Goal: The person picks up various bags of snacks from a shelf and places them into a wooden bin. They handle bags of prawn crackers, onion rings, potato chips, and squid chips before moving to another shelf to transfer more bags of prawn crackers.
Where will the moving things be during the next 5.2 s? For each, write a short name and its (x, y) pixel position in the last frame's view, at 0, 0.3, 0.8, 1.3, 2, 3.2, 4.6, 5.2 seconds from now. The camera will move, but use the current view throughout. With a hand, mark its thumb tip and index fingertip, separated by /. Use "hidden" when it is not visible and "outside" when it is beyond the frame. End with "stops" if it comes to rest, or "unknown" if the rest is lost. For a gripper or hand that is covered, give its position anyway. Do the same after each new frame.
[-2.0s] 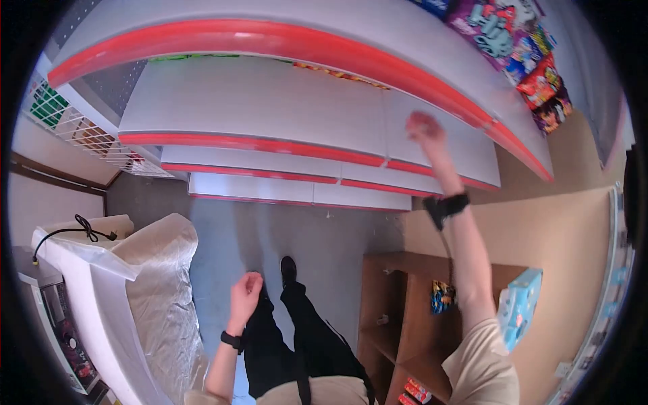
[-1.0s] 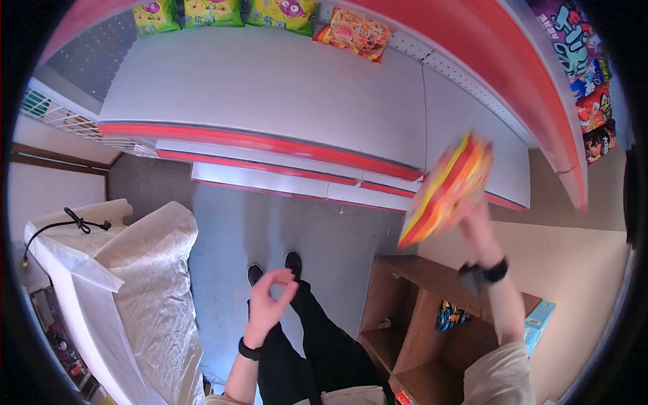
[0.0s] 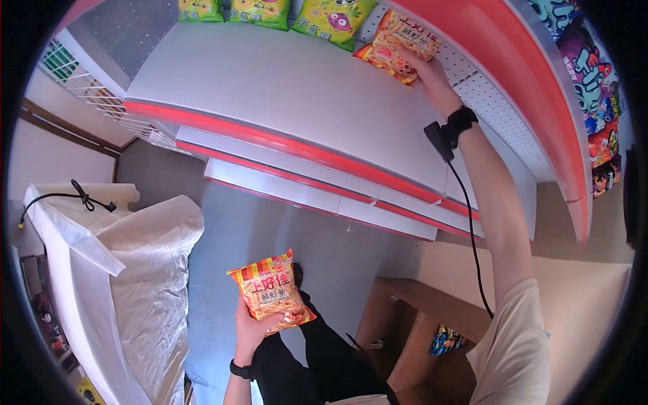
orange prawn cracker bag: (271, 294) (263, 300) (292, 303) (350, 349) (425, 362) (427, 358) (427, 358) hidden
pair of orange prawn cracker bags: (399, 47) (414, 49) (373, 307) (359, 374) (427, 371) (438, 357) (431, 360) (431, 360)
green onion rings bag: (333, 18) (333, 18) (333, 18) (333, 18) (333, 18) (333, 18) (333, 18) (319, 15)
left hand: (284, 315)/(260, 288) (275, 320)/(252, 299) (296, 327)/(279, 297) (347, 368)/(346, 353) (376, 364)/(371, 356) (350, 354)/(344, 345) (241, 365)/(236, 356) (174, 262)/(176, 254)
right hand: (405, 59)/(405, 53) (411, 53)/(412, 47) (379, 320)/(377, 298) (359, 387)/(367, 365) (430, 378)/(429, 370) (432, 369)/(420, 369) (376, 341)/(376, 334) (329, 67)/(352, 70)

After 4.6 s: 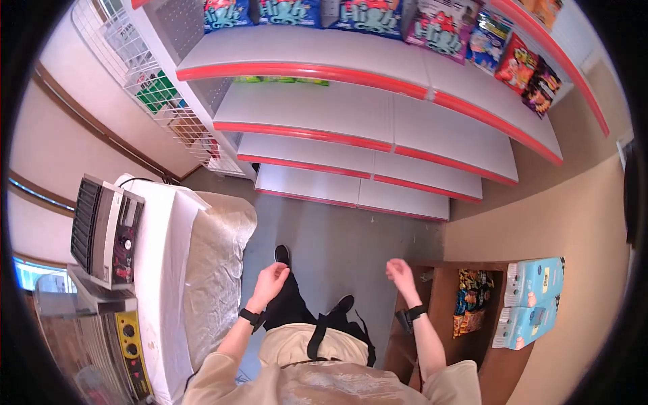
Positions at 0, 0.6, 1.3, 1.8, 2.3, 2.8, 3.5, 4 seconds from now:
green onion rings bag: (312, 81) (310, 78) (308, 75) (283, 152) (248, 172) (239, 177) (247, 174) (231, 180)
green onion rings bag: (280, 79) (280, 79) (280, 79) (280, 79) (280, 79) (279, 70) (274, 175) (251, 176)
left hand: (289, 272)/(286, 270) (253, 206)/(252, 205) (251, 206)/(251, 205) (261, 190)/(260, 171) (255, 195)/(254, 184) (245, 196)/(243, 188) (247, 200)/(262, 183) (232, 202)/(245, 189)
right hand: (389, 264)/(389, 262) (324, 100)/(336, 99) (324, 67)/(328, 66) (299, 175)/(308, 166) (284, 104)/(289, 102) (276, 65)/(287, 63) (277, 186)/(281, 182) (255, 135)/(260, 132)

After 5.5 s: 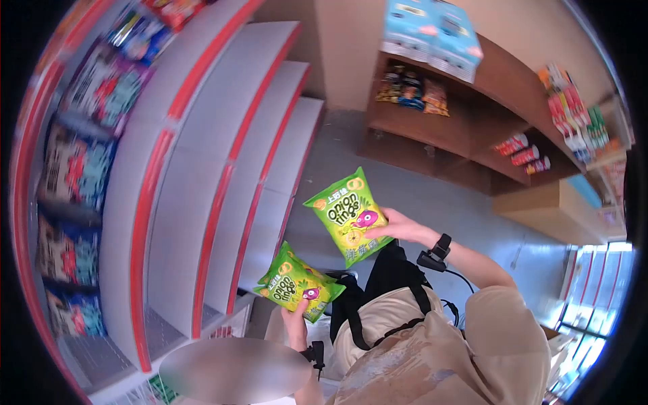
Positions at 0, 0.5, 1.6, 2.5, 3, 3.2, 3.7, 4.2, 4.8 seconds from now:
green onion rings bag: (298, 287) (290, 285) (281, 288) (293, 259) (306, 228) (328, 206) hidden hidden hidden
green onion rings bag: hidden hidden (263, 264) (271, 236) (273, 228) (294, 218) hidden hidden hidden
green onion rings bag: (350, 216) (346, 244) (386, 131) (366, 146) stops
left hand: (305, 300)/(295, 291) (294, 301)/(290, 288) (289, 301)/(280, 291) (292, 278)/(283, 261) (297, 259)/(279, 234) (285, 246)/(267, 221) (278, 276)/(265, 257) (280, 282)/(269, 268) (277, 284)/(273, 278)
right hand: (367, 236)/(358, 218) (363, 268)/(361, 245) (396, 132)/(398, 130) (297, 262)/(303, 243) (317, 226)/(314, 228) (334, 200)/(328, 204) (404, 119)/(398, 122) (398, 114)/(394, 118) (406, 123)/(403, 128)

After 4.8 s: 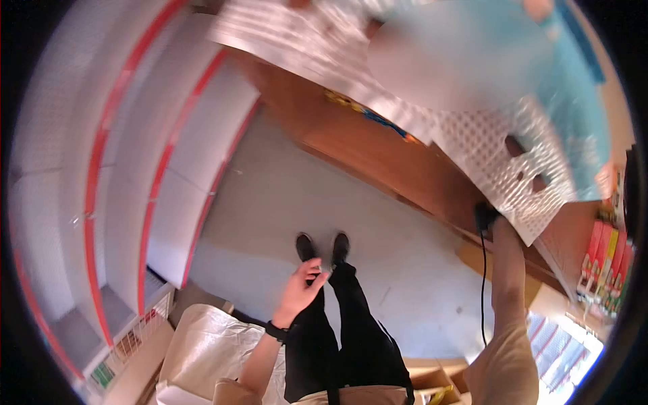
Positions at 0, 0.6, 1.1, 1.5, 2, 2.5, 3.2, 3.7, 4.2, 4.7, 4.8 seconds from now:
pair of purple and black potato chip bags: hidden hidden hidden hidden hidden hidden hidden hidden hidden (92, 185) (169, 224)
left hand: (326, 275)/(318, 261) (245, 337)/(244, 332) (148, 287)/(152, 280) (106, 244)/(110, 238) (121, 265)/(127, 263) (136, 283)/(142, 282) (123, 279)/(128, 277) (121, 274)/(126, 273) (90, 246)/(93, 241) (74, 263)/(90, 178) (150, 291)/(134, 193)
right hand: (498, 169)/(493, 170) (380, 269)/(381, 264) (170, 190)/(181, 169) unknown

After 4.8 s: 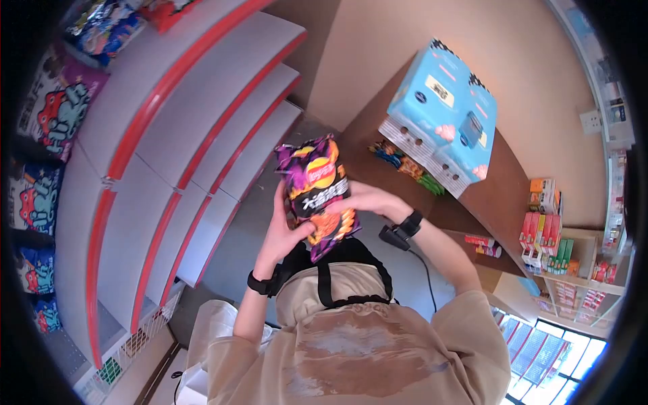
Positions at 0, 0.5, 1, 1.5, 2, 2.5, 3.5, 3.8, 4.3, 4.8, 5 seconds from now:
pair of purple and black potato chip bags: (318, 196) (361, 229) (378, 196) (371, 147) (375, 146) (375, 146) (379, 146) (385, 158) stops
left hand: (316, 226)/(282, 181) (363, 244)/(347, 231) (345, 237)/(337, 223) (326, 257)/(318, 247) (326, 257)/(319, 247) (330, 258)/(323, 249) (331, 262)/(323, 253) (330, 262)/(323, 253) (315, 258)/(307, 254) (268, 262)/(265, 259) (237, 243)/(235, 240)
right hand: (330, 211)/(314, 191) (370, 255)/(361, 233) (393, 216)/(384, 211) (385, 141)/(390, 125) (392, 140)/(388, 126) (394, 128)/(391, 115) (393, 127)/(395, 118) (398, 134)/(401, 126) (384, 206)/(383, 208) (333, 201)/(332, 194) (306, 161)/(304, 154)

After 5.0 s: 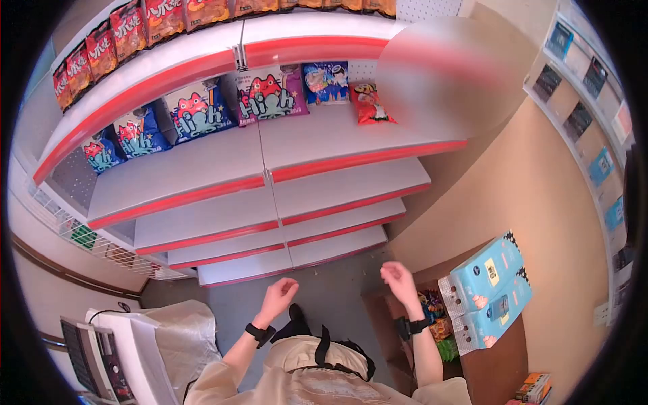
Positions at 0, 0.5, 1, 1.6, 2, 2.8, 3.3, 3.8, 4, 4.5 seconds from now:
red potato snack bag: (372, 104) (372, 104) (377, 105) (402, 112) (357, 181) (289, 231) (273, 243) (273, 245) (275, 243) (286, 246)
blue Lonely God snack bag: (326, 83) (326, 83) (326, 83) (326, 83) (326, 83) (326, 83) (330, 87) (338, 90) (354, 92) (399, 113)
left hand: (297, 286)/(296, 283) (280, 262)/(278, 260) (279, 267)/(277, 267) (313, 236)/(309, 230) (351, 226)/(333, 189) (301, 247)/(278, 230) (289, 259)/(265, 245) (288, 261)/(264, 247) (289, 261)/(267, 245) (293, 267)/(277, 248)
right hand: (383, 271)/(384, 267) (407, 120)/(416, 116) (385, 92)/(386, 109) (417, 112)/(411, 114) (376, 189)/(375, 176) (359, 88)/(361, 82) (336, 81)/(339, 76) (344, 87)/(345, 84) (361, 90)/(360, 87) (408, 122)/(411, 125)

